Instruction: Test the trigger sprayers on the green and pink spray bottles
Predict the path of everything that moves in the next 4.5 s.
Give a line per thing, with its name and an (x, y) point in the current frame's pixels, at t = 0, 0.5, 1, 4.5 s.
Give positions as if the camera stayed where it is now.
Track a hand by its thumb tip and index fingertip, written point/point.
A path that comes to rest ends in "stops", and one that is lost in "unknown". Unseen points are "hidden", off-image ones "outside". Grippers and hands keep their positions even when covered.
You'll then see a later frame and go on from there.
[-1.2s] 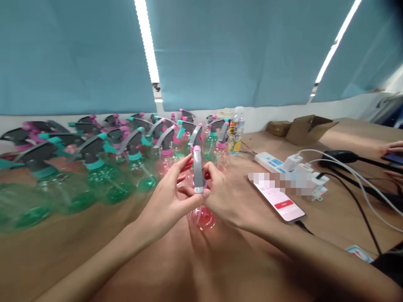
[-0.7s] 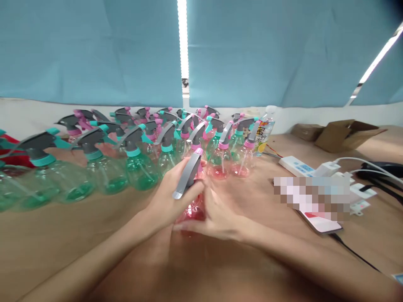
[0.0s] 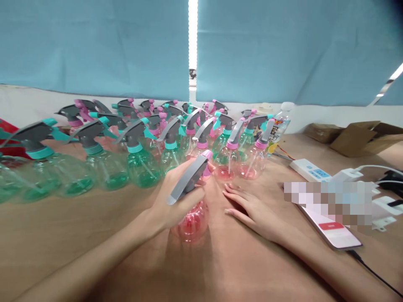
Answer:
pink spray bottle with grey trigger head: (191, 204) (193, 203) (194, 201) (201, 204)
left hand: (201, 189)/(210, 178) (201, 187)/(209, 183) (201, 188)/(210, 179) (207, 192)/(206, 187)

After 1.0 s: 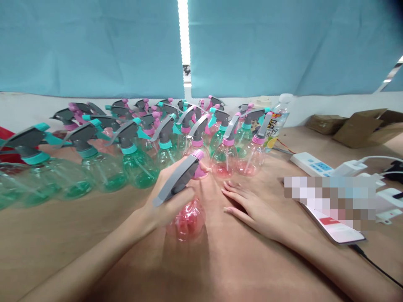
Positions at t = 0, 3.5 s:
left hand: (194, 189)/(203, 179) (201, 192)/(200, 187)

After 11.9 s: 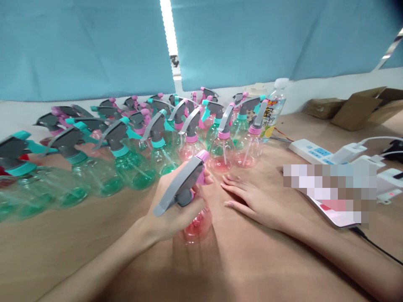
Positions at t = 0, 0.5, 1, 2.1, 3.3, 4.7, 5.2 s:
pink spray bottle with grey trigger head: hidden (192, 205) hidden (234, 225) (284, 133) (276, 140) hidden
right hand: (227, 206)/(219, 185) (227, 206)/(219, 186) (226, 206)/(219, 185) (224, 273)/(221, 219) (274, 144)/(279, 123) (271, 152)/(285, 132) unknown

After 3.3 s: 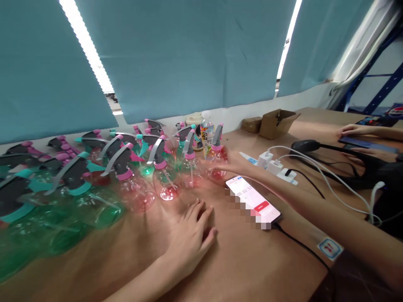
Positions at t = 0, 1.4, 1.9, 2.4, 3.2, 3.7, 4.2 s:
left hand: (212, 229)/(211, 210) (117, 233)/(112, 211) (138, 204)/(128, 192) (143, 203)/(133, 191) (138, 226)/(129, 207) (136, 230)/(133, 211) (105, 255)/(114, 243)
right hand: (211, 168)/(213, 149) (212, 175)/(221, 155) unknown

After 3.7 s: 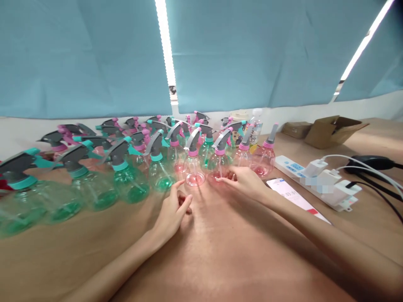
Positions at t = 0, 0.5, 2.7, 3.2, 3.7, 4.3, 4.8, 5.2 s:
green spray bottle with grey trigger head: hidden outside hidden (77, 295) (199, 262) (187, 232) (170, 209) (158, 193)
left hand: (191, 196)/(186, 182) (171, 206)/(174, 201) unknown
right hand: (221, 179)/(231, 183) (219, 178)/(230, 185) (96, 253)/(106, 247) (151, 293)/(147, 225) (210, 281)/(191, 213) (214, 226)/(207, 203) (216, 219)/(212, 199) (216, 219)/(213, 200)

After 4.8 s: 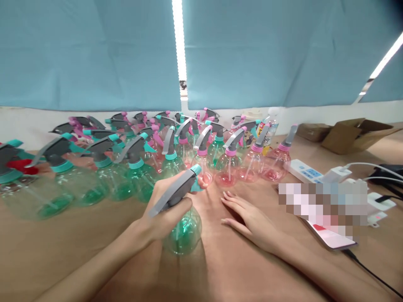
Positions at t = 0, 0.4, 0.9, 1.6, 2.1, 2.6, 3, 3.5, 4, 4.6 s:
green spray bottle with grey trigger head: (187, 220) (181, 214) (184, 212) (193, 210) (195, 210) (194, 211) (192, 212) (189, 213) (190, 209) (191, 209)

